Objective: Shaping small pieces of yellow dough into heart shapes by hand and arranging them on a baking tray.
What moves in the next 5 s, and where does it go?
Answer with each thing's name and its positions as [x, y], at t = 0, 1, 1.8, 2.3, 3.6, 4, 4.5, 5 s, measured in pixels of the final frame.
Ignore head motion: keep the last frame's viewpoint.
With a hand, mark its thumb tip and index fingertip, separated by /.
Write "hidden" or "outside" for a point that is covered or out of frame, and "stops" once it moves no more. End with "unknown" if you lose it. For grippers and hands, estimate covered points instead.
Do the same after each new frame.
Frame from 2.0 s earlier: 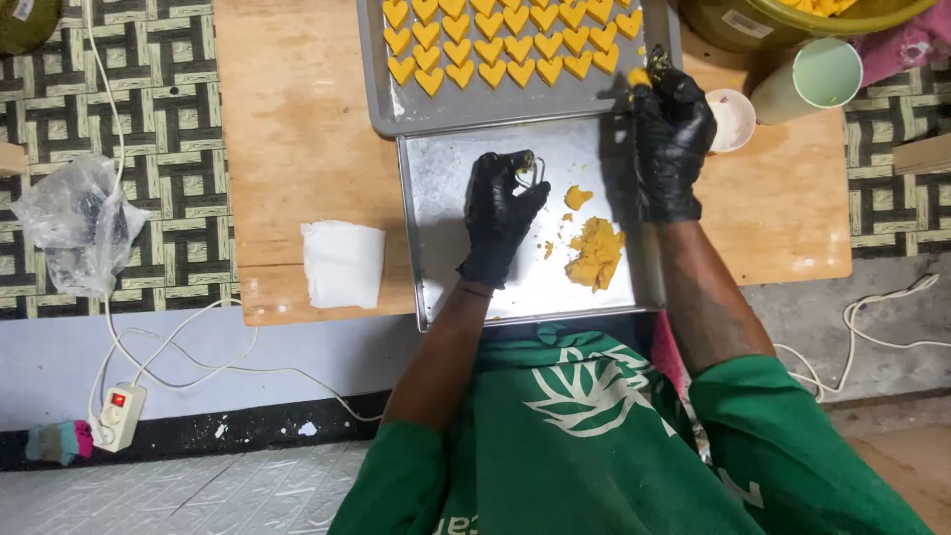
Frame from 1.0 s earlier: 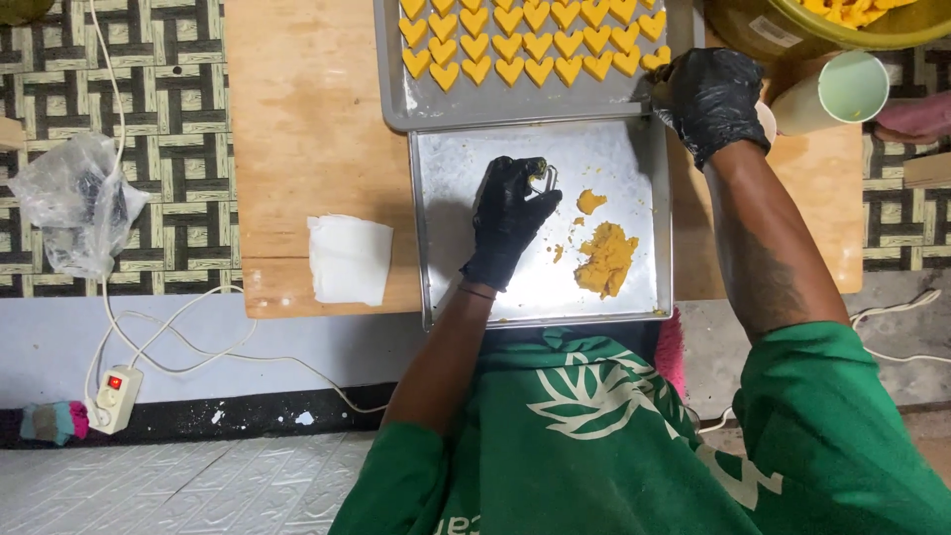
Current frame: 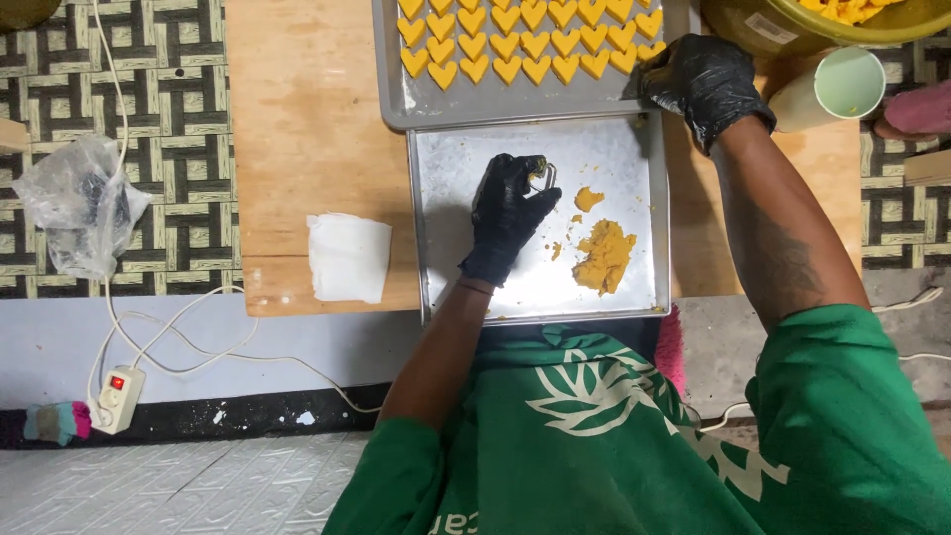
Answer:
metal heart-shaped cutter: [541, 175] [563, 163] [562, 171] [561, 178] [555, 176] [559, 173] [558, 169] [552, 175]
yellow dough heart: hidden hidden hidden hidden [592, 239] [594, 229] [596, 217] [607, 217]
rough lump of yellow dough: [603, 254] [594, 253] [600, 246] [607, 206] [564, 218] [570, 224] [562, 227] [562, 227]
left hand: [559, 196]/[542, 168] [537, 187]/[531, 184] [576, 180]/[565, 141] [578, 188]/[563, 147] [569, 180]/[559, 145] stops
right hand: [645, 74]/[664, 82] [585, 282]/[569, 184] [611, 272]/[598, 237] [622, 211]/[619, 191] [566, 217]/[560, 214] [601, 225]/[594, 222] [625, 179]/[597, 175] [612, 174]/[598, 166]

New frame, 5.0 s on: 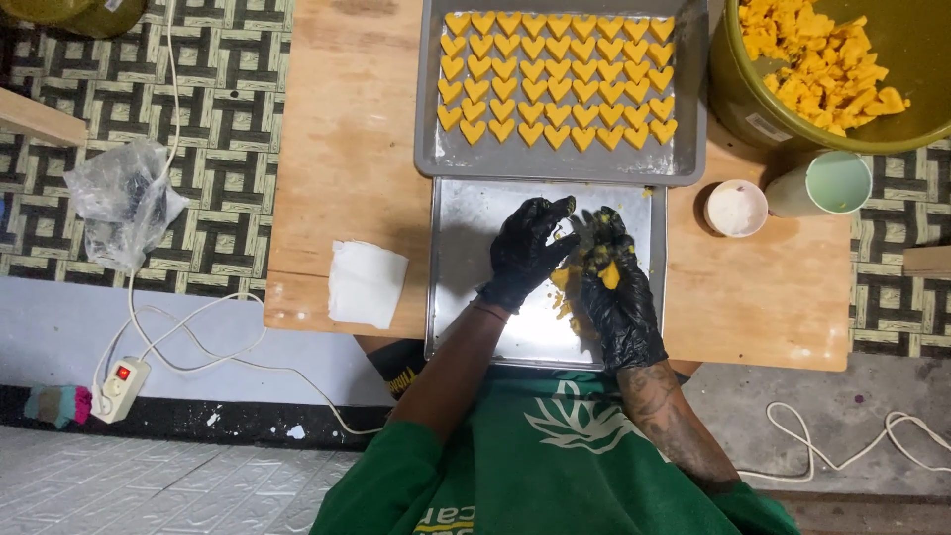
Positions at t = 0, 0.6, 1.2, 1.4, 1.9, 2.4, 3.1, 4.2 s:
yellow dough heart: [608, 275] [622, 266] [614, 258] [626, 272] [619, 248] [607, 222] [592, 212] [580, 220]
left hand: [578, 239]/[572, 204] [578, 241]/[572, 207] [578, 242]/[575, 207] [581, 237]/[577, 206] [584, 243]/[568, 203] [581, 228]/[562, 206] [577, 231]/[567, 210] [567, 220]/[564, 207]
right hand: [615, 237]/[603, 229] [634, 233]/[606, 221] [633, 233]/[611, 224] [655, 219]/[618, 210] [636, 236]/[627, 210] [596, 210]/[601, 195] [581, 213]/[591, 197] [587, 196]/[597, 187]

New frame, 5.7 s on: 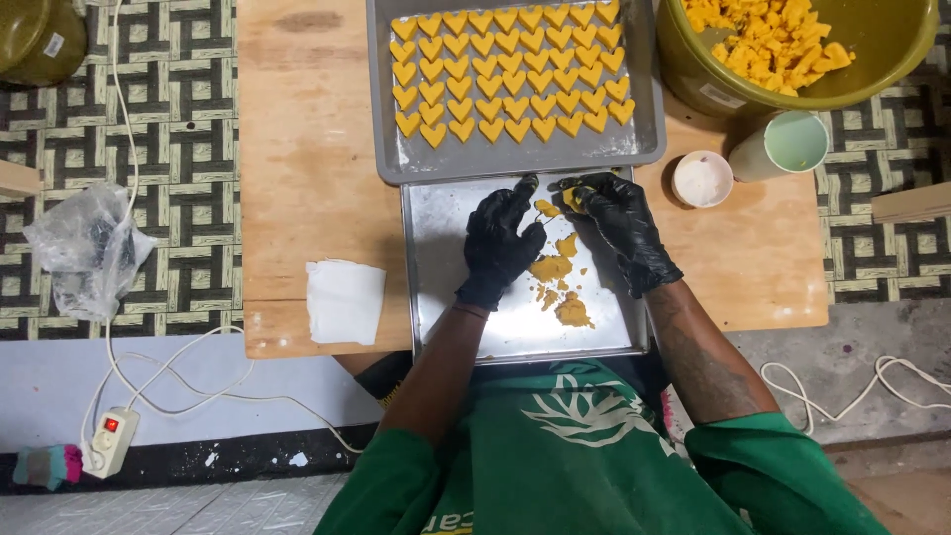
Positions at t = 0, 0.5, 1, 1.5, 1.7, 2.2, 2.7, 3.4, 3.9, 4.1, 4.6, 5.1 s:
metal heart-shaped cutter: [535, 214] [537, 218] hidden hidden hidden [551, 201] [550, 197] [550, 197] hidden hidden hidden hidden
left hand: [543, 226]/[531, 195] [558, 226]/[546, 205] [544, 216]/[531, 208] [541, 214]/[533, 213] [543, 218]/[532, 220] [554, 206]/[540, 201] [546, 195]/[536, 200] [546, 199]/[535, 200] [542, 230]/[534, 205] [548, 232]/[539, 203] [545, 237]/[536, 185] [550, 238]/[535, 183]
right hand: [560, 190]/[557, 186] [568, 209]/[567, 197] [560, 212]/[561, 203] [569, 195]/[577, 192] [564, 196]/[566, 180] [560, 201]/[557, 191] [564, 203]/[562, 191] [577, 195]/[569, 183] [558, 239]/[558, 200] [546, 257]/[545, 198] [542, 259]/[542, 196] [542, 267]/[535, 208]

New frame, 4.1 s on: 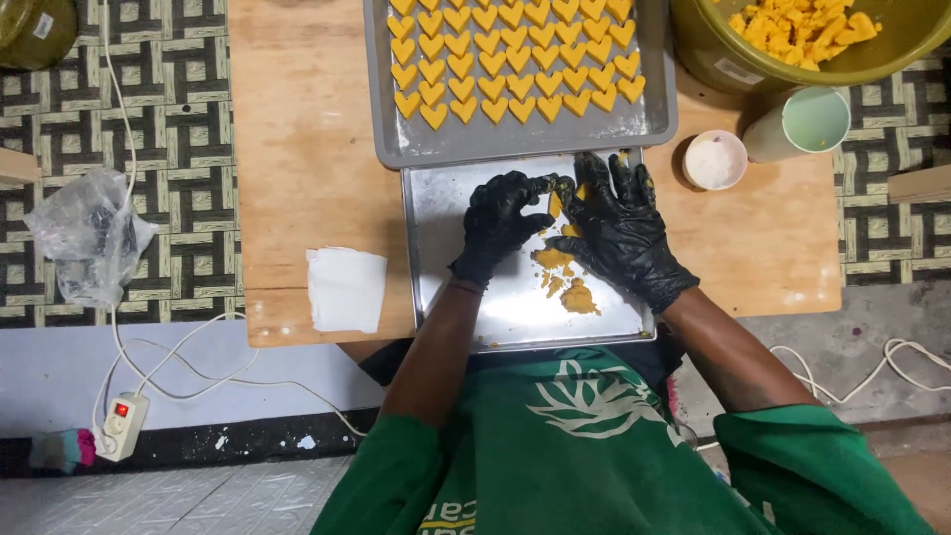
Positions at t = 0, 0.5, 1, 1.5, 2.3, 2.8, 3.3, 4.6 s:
yellow dough heart: [556, 204] [556, 204] [556, 204] [556, 204] [556, 204] [556, 204] [556, 204] [538, 194]
small yellow dough offcut: [581, 192] [579, 195] [571, 199] [563, 204] [581, 197] [595, 187] [589, 189] hidden
left hand: [553, 218]/[544, 188] [550, 223]/[541, 169] [555, 225]/[540, 168] [557, 224]/[539, 170] [551, 228]/[539, 171] [551, 230]/[540, 176] [566, 236]/[554, 173] [537, 213]/[534, 189]
right hand: [551, 245]/[550, 184] [547, 246]/[547, 181] [547, 255]/[539, 193] [527, 259]/[529, 185] [534, 243]/[544, 176] [562, 232]/[566, 180] [565, 202]/[591, 151] [561, 204]/[563, 192]

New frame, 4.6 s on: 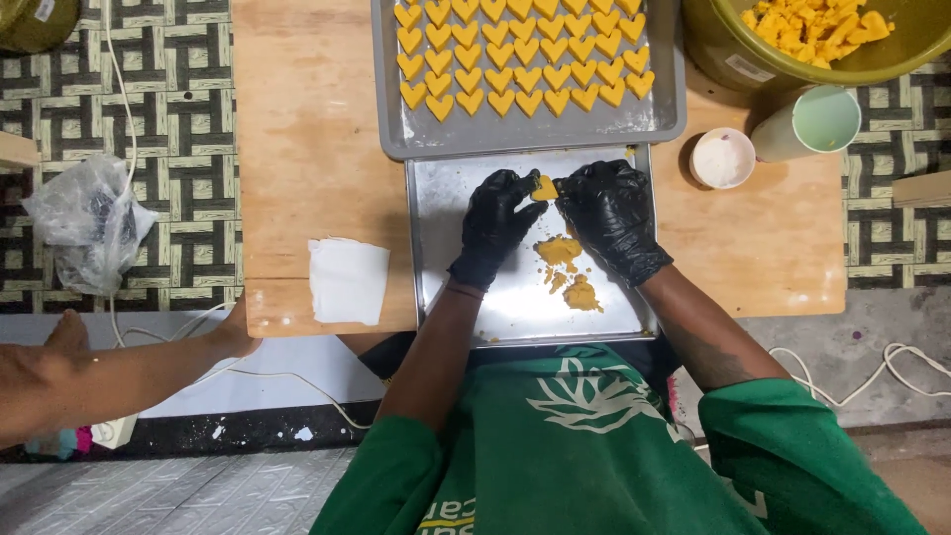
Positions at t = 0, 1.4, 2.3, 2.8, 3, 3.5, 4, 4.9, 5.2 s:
metal heart-shaped cutter: [542, 189] [556, 178] [566, 177] stops
yellow dough heart: [544, 189] [556, 180] [565, 183] [576, 175] [575, 176] [576, 174] [570, 178] [570, 187] [570, 178]
left hand: [542, 208]/[539, 184] [560, 195]/[549, 162] [575, 195]/[567, 160] [571, 193]/[562, 159] [574, 196]/[565, 162] [571, 199]/[563, 161] [575, 204]/[557, 168] [581, 210]/[563, 174] [576, 205]/[563, 166]
right hand: [566, 200]/[568, 187] [557, 173]/[569, 163] [550, 178]/[571, 163] [557, 180]/[571, 164] [559, 179]/[568, 164] [564, 165]/[566, 151] [571, 170]/[573, 148] [559, 177]/[564, 155] [566, 180]/[578, 158]

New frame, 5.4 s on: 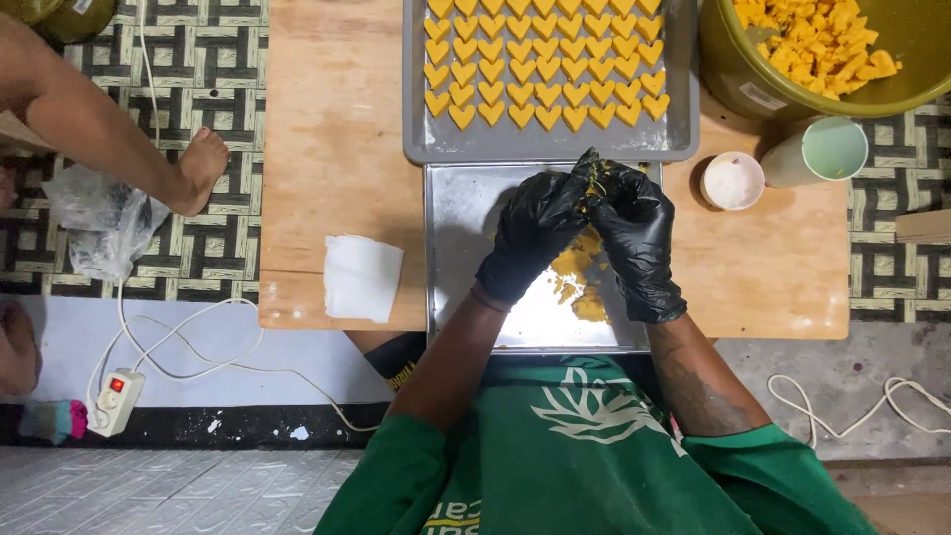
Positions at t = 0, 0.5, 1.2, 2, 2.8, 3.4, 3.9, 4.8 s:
metal heart-shaped cutter: [593, 186] [596, 180] [592, 182] [598, 189] [599, 186] [529, 203] [526, 213] [526, 213]
yellow dough heart: [593, 190] [598, 181] [592, 184] [599, 192] [608, 189] [645, 178] [677, 140] [653, 140]
left hand: [596, 213]/[592, 175] [601, 217]/[593, 181] [600, 217]/[590, 180] [597, 211]/[588, 185] [602, 214]/[593, 177] [539, 217]/[523, 189] [537, 233]/[522, 198] [536, 227]/[523, 190]
right hand: [587, 192]/[603, 170] [591, 184]/[604, 167] [589, 180]/[593, 169] [577, 188]/[592, 159] [611, 186]/[606, 166] [634, 178]/[650, 159] [678, 141]/[687, 128] [665, 128]/[669, 115]

